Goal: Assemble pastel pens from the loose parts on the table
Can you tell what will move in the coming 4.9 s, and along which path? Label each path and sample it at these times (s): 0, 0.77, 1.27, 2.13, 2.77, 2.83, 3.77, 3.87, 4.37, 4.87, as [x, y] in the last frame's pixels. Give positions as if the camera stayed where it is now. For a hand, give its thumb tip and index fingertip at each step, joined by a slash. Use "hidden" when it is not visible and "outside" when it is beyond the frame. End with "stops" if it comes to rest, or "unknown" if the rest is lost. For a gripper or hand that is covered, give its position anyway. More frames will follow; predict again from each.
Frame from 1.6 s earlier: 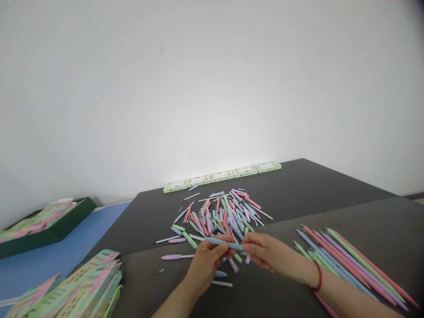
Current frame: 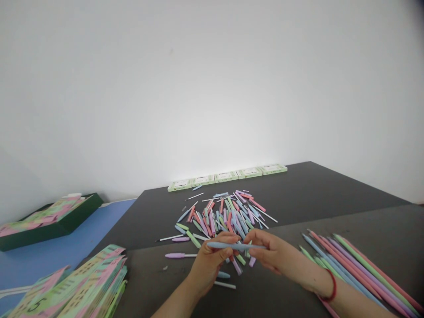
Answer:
light blue pen: [235, 246] [233, 247] [269, 237] [276, 256] [277, 274] [279, 281] [308, 297] stops
purple pen barrel: [236, 265] [236, 265] [236, 265] [236, 265] [236, 265] [236, 265] [236, 265] [236, 265] [235, 263] [239, 254]
left hand: [235, 251]/[236, 242] [233, 249]/[236, 242] [239, 256]/[234, 226] [224, 245]/[230, 228] [216, 234]/[220, 223] [212, 230]/[217, 220] [205, 225]/[212, 222] [216, 237]/[222, 237] [233, 263]/[238, 265] [240, 256]/[243, 254]
right hand: [246, 246]/[251, 254] [250, 242]/[250, 251] [276, 214]/[271, 222] [278, 211]/[283, 239] [253, 246]/[248, 238] [253, 259]/[245, 245] [262, 263]/[252, 264] [259, 262]/[249, 262] [267, 254]/[258, 256] [263, 246]/[256, 250]

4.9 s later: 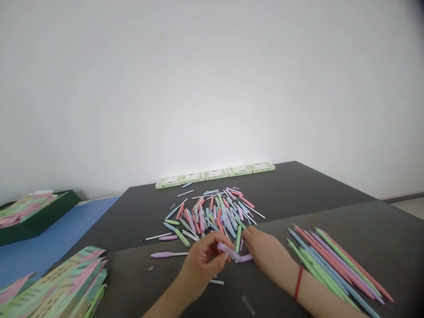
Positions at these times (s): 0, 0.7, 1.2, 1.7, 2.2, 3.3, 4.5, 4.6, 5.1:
purple pen barrel: [229, 252] [222, 278] [224, 278] [219, 275] [225, 292] [224, 286] [218, 274] [219, 273] [222, 276]
left hand: [229, 254]/[232, 251] [218, 282]/[219, 275] [221, 282]/[223, 275] [218, 280]/[219, 270] [222, 297]/[228, 292] [223, 294]/[225, 289] [217, 282]/[218, 280] [218, 284]/[220, 282] [221, 285]/[222, 284]
right hand: [251, 243]/[244, 247] outside outside outside outside [236, 293]/[225, 282] [226, 257]/[226, 260] [223, 268]/[219, 269] [226, 261]/[222, 268]

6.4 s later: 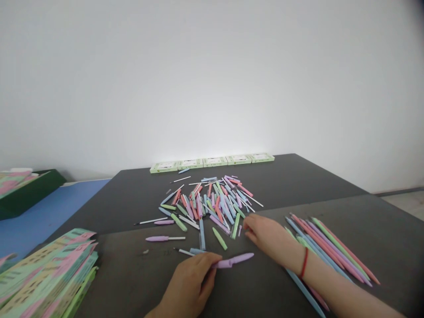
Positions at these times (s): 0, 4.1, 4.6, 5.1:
purple pen barrel: [220, 264] [211, 260] stops
right hand: [249, 233]/[247, 233] [230, 191]/[230, 187] [224, 224]/[226, 230] [221, 233]/[226, 241]

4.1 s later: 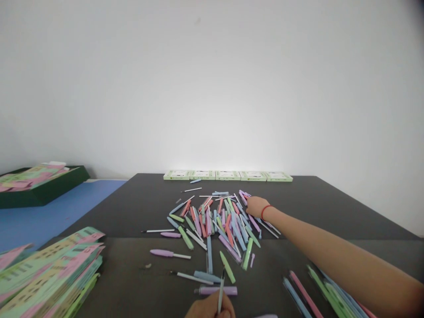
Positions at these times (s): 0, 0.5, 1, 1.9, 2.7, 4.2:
purple tapered pen tip section: [266, 316] [266, 316] [266, 316] [266, 316] [251, 293] [220, 258]
white ink refill: hidden [224, 291] [227, 298] outside [269, 314] outside
small metal spring: hidden [238, 264] [233, 271] [241, 302] hidden hidden
right hand: [242, 209]/[243, 205] [237, 250]/[239, 258] [234, 261]/[239, 273] [236, 300]/[239, 312] [285, 282]/[283, 295] [224, 281]/[227, 303]

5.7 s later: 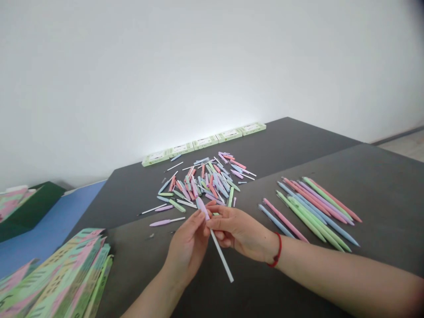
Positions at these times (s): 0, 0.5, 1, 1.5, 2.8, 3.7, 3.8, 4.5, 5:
purple pen barrel: [215, 229] [215, 229] [215, 229] [215, 229] hidden [213, 230] [214, 231] [201, 211] [202, 212]
purple tapered pen tip section: [203, 208] [208, 209] [229, 183] [224, 199] [223, 211] [233, 196] [233, 198] [236, 196] [236, 196]
white ink refill: [220, 250] [223, 248] [220, 208] [214, 212] [212, 223] [218, 202] stops
left hand: [208, 213]/[215, 206] [215, 217]/[220, 218] [215, 223]/[215, 221] [209, 219]/[211, 235] [211, 229]/[213, 231] [215, 232]/[213, 224] [214, 234]/[215, 229] [198, 213]/[202, 214] [200, 215]/[204, 216]
right hand: [205, 227]/[207, 219] [209, 220]/[206, 215] [222, 192]/[223, 197] [215, 208]/[216, 211] [225, 208]/[219, 214] [230, 194]/[226, 199] [230, 195]/[227, 199] [231, 194]/[226, 199] [228, 197]/[222, 201]

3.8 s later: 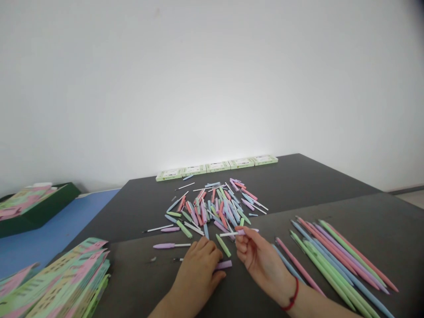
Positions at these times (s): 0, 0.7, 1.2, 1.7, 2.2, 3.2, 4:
purple pen barrel: [219, 266] [209, 238] [210, 239] [217, 246] [218, 249] [216, 252] [220, 255]
purple tapered pen tip section: [248, 231] [251, 230] [252, 231] [244, 241] [243, 241] [248, 245] [242, 246]
white ink refill: [232, 234] [232, 233] [232, 235] hidden hidden [231, 250] hidden
left hand: [221, 270]/[223, 264] [209, 241]/[213, 243] [210, 244]/[214, 247] [215, 249]/[219, 256] [217, 251]/[221, 258] [223, 258]/[226, 255] [225, 259]/[230, 261]
right hand: [243, 227]/[240, 231] [245, 227]/[239, 231] [242, 229]/[235, 232] [229, 243]/[221, 240] [229, 244]/[221, 243] [239, 237]/[229, 244] [228, 244]/[232, 256]

